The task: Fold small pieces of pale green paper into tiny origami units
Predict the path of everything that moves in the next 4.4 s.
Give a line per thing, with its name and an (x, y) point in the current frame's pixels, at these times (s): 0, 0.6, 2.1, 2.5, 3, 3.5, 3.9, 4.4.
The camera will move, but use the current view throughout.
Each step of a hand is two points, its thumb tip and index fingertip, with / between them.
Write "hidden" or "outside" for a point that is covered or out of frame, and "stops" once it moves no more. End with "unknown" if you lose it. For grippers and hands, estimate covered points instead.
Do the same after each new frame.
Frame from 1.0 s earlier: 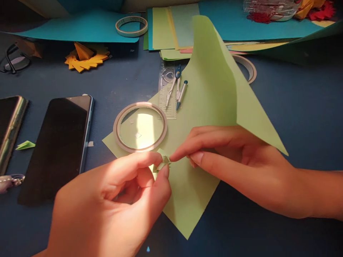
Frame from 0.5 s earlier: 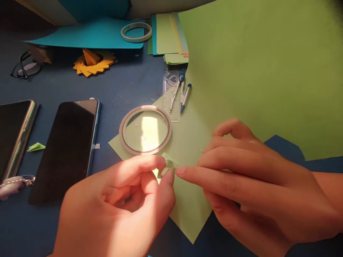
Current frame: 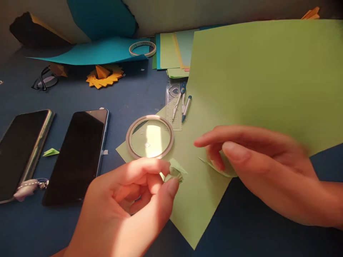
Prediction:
small pale green origami unit: (176, 177) (183, 185) (179, 177) (180, 176) (178, 176) (181, 181) (180, 173) (177, 182)
right hand: (215, 152)/(192, 154) (188, 185)/(179, 178) (202, 187)/(183, 184) (209, 200)/(190, 190) (197, 206)/(194, 195) (206, 195)/(184, 190) (198, 182)/(180, 166) (192, 179)/(182, 176)

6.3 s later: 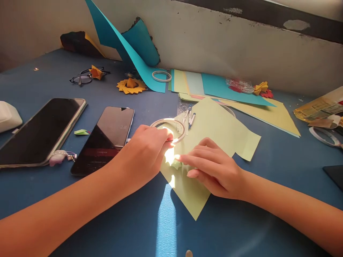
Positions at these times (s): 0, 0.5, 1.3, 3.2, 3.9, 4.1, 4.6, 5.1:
left hand: (168, 141)/(169, 146) (173, 145)/(176, 153) (172, 136)/(175, 140) (183, 174)/(189, 198) (194, 182)/(201, 211) (197, 185)/(211, 224) (197, 188)/(210, 223) (194, 194)/(202, 241)
right hand: (190, 171)/(181, 161) (185, 149)/(182, 150) (196, 153)/(183, 153) (230, 177)/(195, 180) (237, 206)/(204, 186) (240, 201)/(200, 187) (238, 193)/(203, 187) (240, 216)/(205, 201)

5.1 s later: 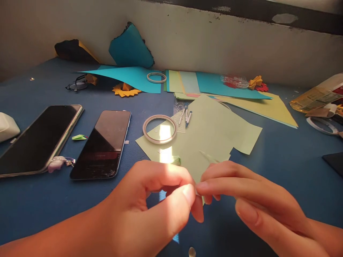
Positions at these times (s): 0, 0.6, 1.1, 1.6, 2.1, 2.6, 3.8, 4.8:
small pale green origami unit: (176, 161) (176, 161) (176, 161) (176, 161) (176, 161) (176, 161) (176, 161) (183, 166)
left hand: (190, 189)/(200, 234) (196, 202)/(199, 222) (199, 202)/(197, 237) (192, 200)/(193, 240) (182, 196)/(183, 224) (195, 191)/(201, 226) (163, 163)/(155, 175) (176, 165)/(180, 162)
right hand: (235, 207)/(199, 194) (231, 205)/(203, 203) (230, 203)/(203, 206) (229, 204)/(203, 203) (233, 202)/(204, 173) (234, 214)/(204, 193) (202, 159)/(192, 143) (198, 176)/(187, 170)

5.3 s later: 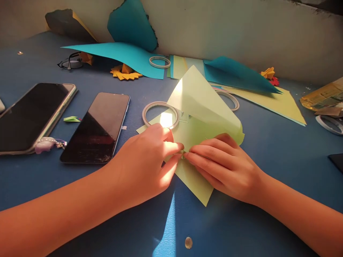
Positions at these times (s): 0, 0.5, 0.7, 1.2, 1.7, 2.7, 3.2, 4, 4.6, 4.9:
small pale green origami unit: (182, 153) (196, 141) (193, 143) (189, 136) (183, 135) (187, 140) (192, 148) (187, 149) (197, 163) (200, 164)
left hand: (175, 153)/(179, 155) (186, 163)/(177, 185) (198, 158)/(197, 174) (185, 146)/(185, 157) (187, 142)/(174, 172) (182, 168)/(189, 181) (187, 169)/(189, 178) (189, 165)/(190, 182) (204, 169)/(195, 196) (207, 166)/(202, 197)
right hand: (197, 162)/(187, 160) (211, 150)/(199, 152) (204, 158)/(195, 155) (212, 172)/(193, 149) (207, 181)/(192, 149) (238, 187)/(198, 155) (263, 152)/(209, 156) (246, 129)/(226, 137) (206, 184)/(203, 150) (213, 178)/(207, 158)

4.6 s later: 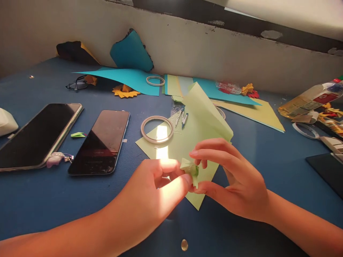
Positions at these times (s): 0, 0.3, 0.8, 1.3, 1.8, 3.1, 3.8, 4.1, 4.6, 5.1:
small pale green origami unit: (190, 170) (192, 171) (197, 173) (199, 174) (201, 173) (183, 165) stops
thin roll of double-sided tape: (157, 130) (157, 130) (157, 130) (157, 130) (157, 130) (172, 135) (179, 157) (179, 148) (179, 156) (190, 165)
left hand: (194, 173)/(188, 197) (195, 171)/(194, 198) (191, 168)/(190, 204) (199, 172)/(178, 192) (200, 173)/(171, 197) (167, 141)/(166, 146) (175, 159)/(182, 161) (180, 161)/(185, 159) (183, 163)/(183, 174) (188, 155)/(193, 168)
right hand: (196, 186)/(191, 158) (201, 181)/(194, 164) (202, 179)/(198, 171) (203, 177)/(201, 172) (211, 173)/(206, 168) (193, 157)/(188, 146) (196, 160)/(188, 158) (197, 165)/(186, 171) (198, 155)/(193, 166) (213, 167)/(202, 185)

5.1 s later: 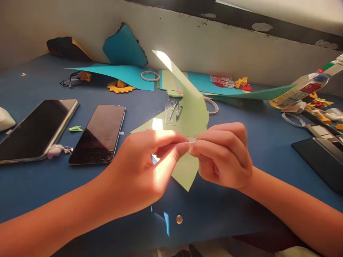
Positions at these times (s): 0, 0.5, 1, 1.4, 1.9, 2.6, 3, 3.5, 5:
thin roll of double-sided tape: (175, 141) (155, 124) stops
left hand: (177, 138)/(182, 150) (161, 129)/(163, 135) unknown
right hand: (199, 148)/(190, 163) (191, 151)/(181, 138) (186, 157)/(175, 146) (187, 160)/(175, 147) (190, 161)/(174, 145) (189, 160)/(173, 143) (190, 160)/(173, 143) (195, 159)/(175, 140) (196, 165)/(174, 145)

